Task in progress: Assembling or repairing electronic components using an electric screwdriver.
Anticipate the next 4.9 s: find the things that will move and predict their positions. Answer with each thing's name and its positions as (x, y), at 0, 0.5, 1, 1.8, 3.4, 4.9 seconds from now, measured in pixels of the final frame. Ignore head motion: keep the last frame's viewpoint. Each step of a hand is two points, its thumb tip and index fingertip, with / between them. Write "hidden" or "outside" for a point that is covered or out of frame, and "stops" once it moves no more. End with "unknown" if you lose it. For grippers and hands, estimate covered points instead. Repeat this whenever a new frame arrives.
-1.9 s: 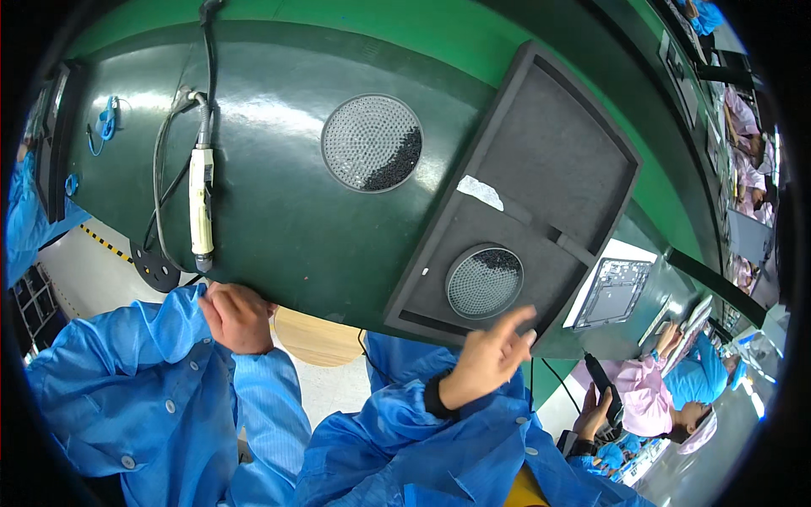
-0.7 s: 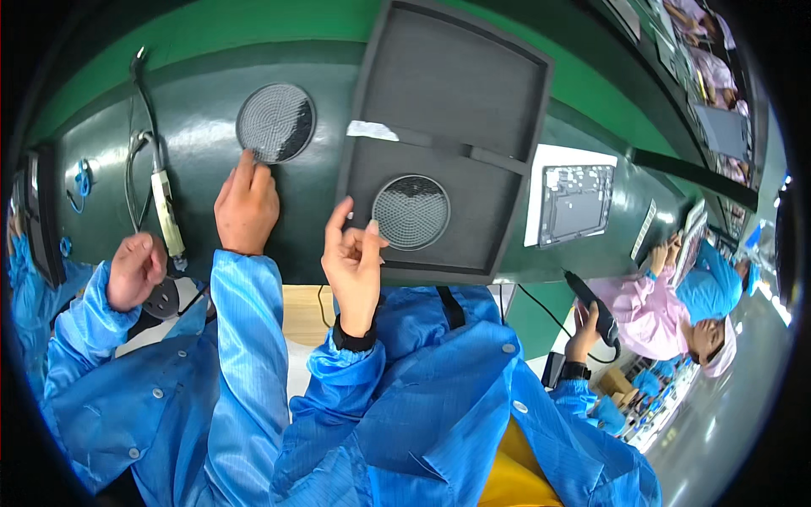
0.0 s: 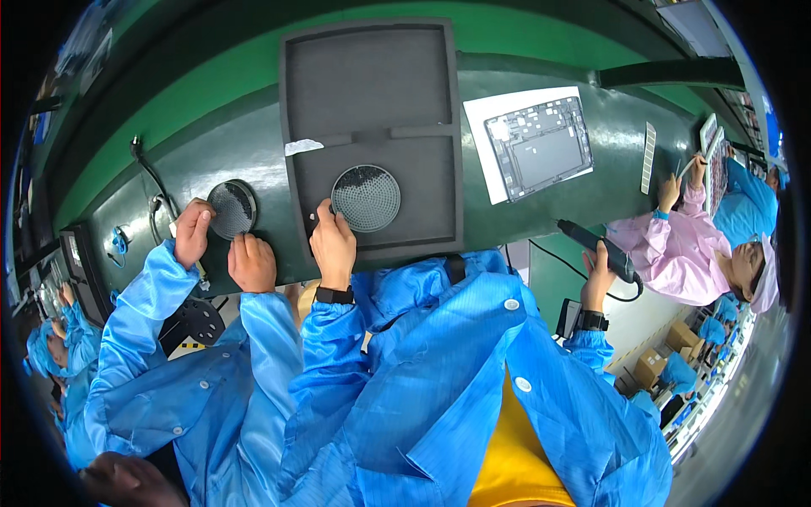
black corded electric screwdriver: (599, 250) (601, 246) (601, 249) (594, 250) (596, 182) (620, 225)
left hand: (338, 212)/(330, 199) (364, 204)/(345, 196) (369, 183)/(338, 195) (362, 170)/(337, 166) (464, 196)/(444, 175) (541, 306)/(536, 301)
right hand: (602, 246)/(603, 241) (604, 241)/(605, 237) (603, 243)/(605, 237) (597, 246)/(596, 244) (606, 191)/(586, 178) (608, 242)/(616, 228)

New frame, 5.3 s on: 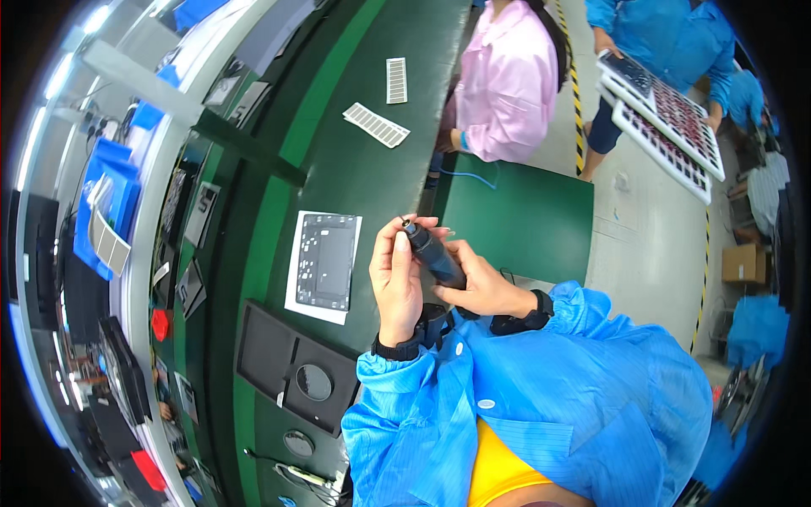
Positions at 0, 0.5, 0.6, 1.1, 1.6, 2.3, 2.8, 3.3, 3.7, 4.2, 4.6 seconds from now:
black corded electric screwdriver: (435, 256) (391, 257) (355, 274) (339, 397) (308, 382) (286, 384) (268, 399) (275, 395) (282, 383) (318, 377) (323, 375)
left hand: (398, 237)/(411, 215) (337, 222)/(350, 203) (297, 241)/(311, 223) (282, 376)/(298, 366) (264, 370)/(276, 358) (255, 354)/(270, 347) (238, 372)/(259, 367) (244, 365)/(271, 365) (249, 353)/(281, 345) (283, 337)/(326, 345) (295, 330)/(342, 344)
right hand: (437, 291)/(439, 249) (410, 307)/(403, 261) (382, 296)/(375, 258) (269, 364)/(287, 379) (249, 357)/(267, 371) (239, 343)/(251, 353) (222, 355)/(239, 366) (229, 349)/(244, 359) (233, 333)/(245, 344) (262, 295)/(273, 306) (299, 307)/(302, 325)

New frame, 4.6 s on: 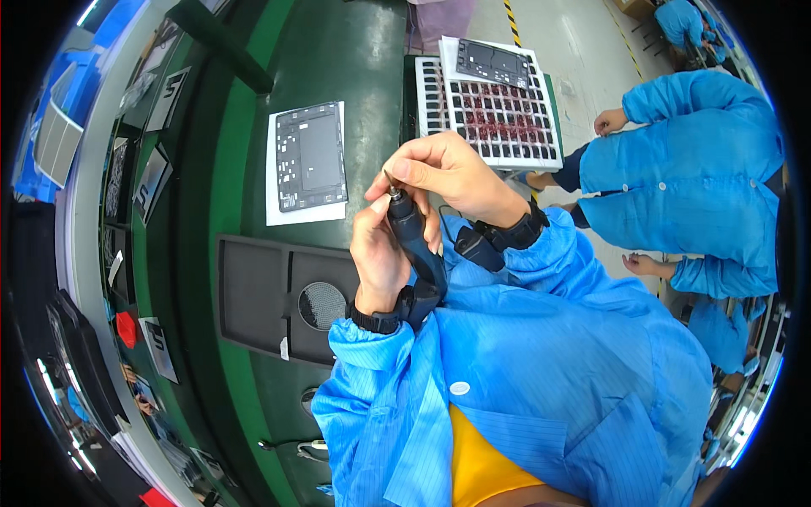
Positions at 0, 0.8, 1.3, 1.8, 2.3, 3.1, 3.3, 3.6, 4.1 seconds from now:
black corded electric screwdriver: (414, 241) (416, 231) (401, 224) (401, 215) (403, 205) (367, 225) (361, 230) (365, 232) (357, 235)
left hand: (379, 197)/(425, 207) (376, 186)/(425, 202) (363, 187)/(406, 198) (360, 180)/(406, 175) (354, 174)/(411, 186) (329, 236)/(324, 226) (339, 234)/(332, 217) (347, 235)/(339, 218) (334, 233)/(331, 220)
right hand: (394, 162)/(384, 191) (394, 164)/(384, 182) (370, 160)/(367, 177) (367, 154)/(367, 170) (393, 134)/(375, 153) (356, 214)/(340, 221) (352, 221)/(354, 242) (352, 219)/(351, 243) (348, 225)/(343, 243)

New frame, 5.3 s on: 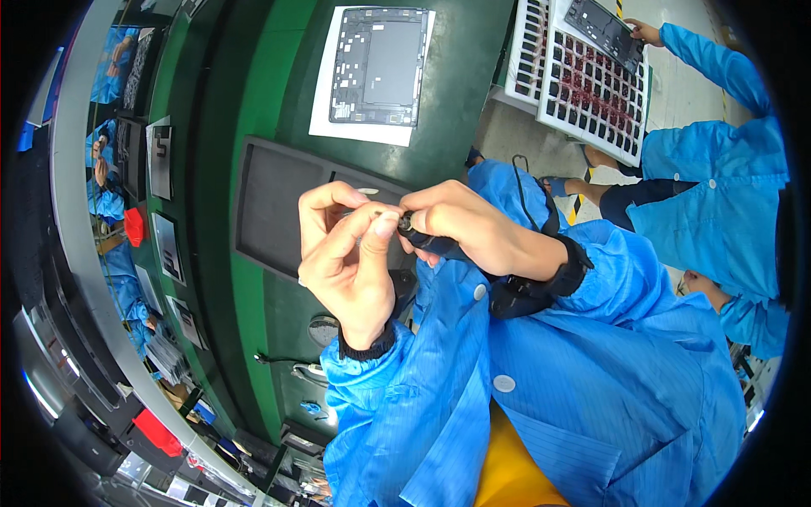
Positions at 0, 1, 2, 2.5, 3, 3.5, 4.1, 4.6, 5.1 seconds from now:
black corded electric screwdriver: (433, 240) (439, 235) (466, 224) (466, 221) (454, 209) (439, 205) (416, 180) (384, 224) (328, 265)
left hand: (390, 217)/(393, 207) (388, 206)/(385, 199) (417, 206)/(425, 173) (421, 205)/(420, 174) (412, 198)/(411, 164) (359, 174)/(409, 147) (349, 179)/(367, 150) (327, 238)/(331, 213) (302, 307)/(294, 277)
right hand: (414, 219)/(423, 251) (412, 210)/(422, 240) (446, 179)/(408, 208) (444, 178)/(436, 217) (433, 173)/(434, 216) (419, 171)/(392, 181) (451, 216)/(439, 192) (421, 246)/(395, 204) (366, 282)/(329, 234)

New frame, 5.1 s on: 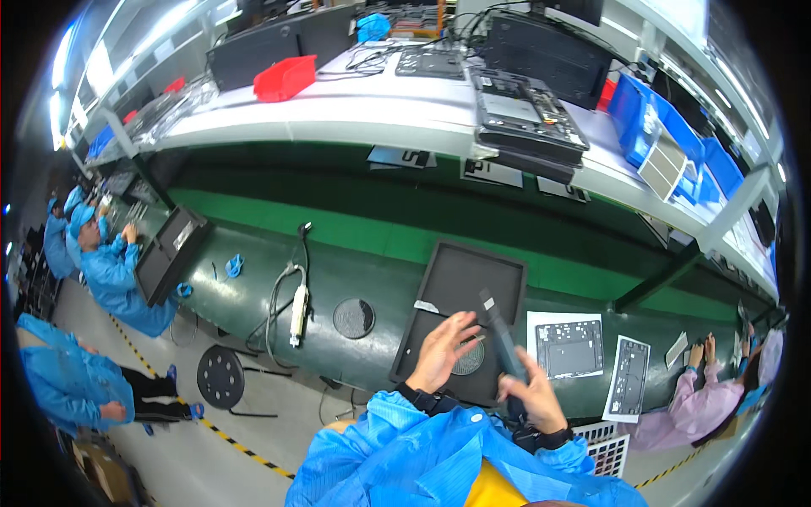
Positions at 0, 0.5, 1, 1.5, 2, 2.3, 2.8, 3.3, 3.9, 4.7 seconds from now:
black corded electric screwdriver: (506, 349) (601, 244) (595, 261) (572, 290) (464, 374) (480, 387) (475, 385) (470, 376) (466, 386) (460, 385)
left hand: (454, 322)/(467, 314) (442, 327)/(455, 320) (433, 324)/(445, 315) (463, 318)/(474, 313) (444, 317)/(464, 312) (472, 319)/(489, 323) (465, 317)/(485, 327) (463, 317)/(480, 328) (466, 320)/(483, 346) (464, 322)/(478, 338)
right hand: (511, 377)/(519, 347) (593, 264)/(616, 245) (591, 260)/(605, 236) (562, 303)/(579, 273) (483, 393)/(486, 370) (491, 303)/(484, 310) (470, 305)/(468, 315) (466, 301)/(465, 312) (472, 309)/(468, 318) (475, 308)/(469, 320)

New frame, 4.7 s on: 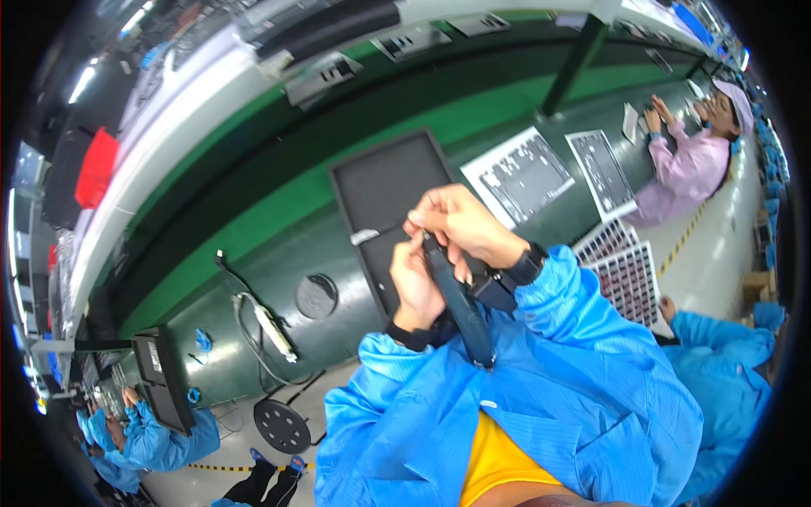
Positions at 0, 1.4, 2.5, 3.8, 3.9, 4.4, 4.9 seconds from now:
black corded electric screwdriver: (457, 300) (552, 360) (526, 360) (502, 434) (479, 451) outside outside
left hand: (415, 235)/(441, 242) (446, 328)/(446, 333) (449, 324)/(448, 324) outside outside outside outside
right hand: (417, 215)/(420, 230) (551, 377)/(547, 376) (524, 377)/(524, 380) (511, 445)/(515, 437) (485, 460)/(488, 452) outside outside

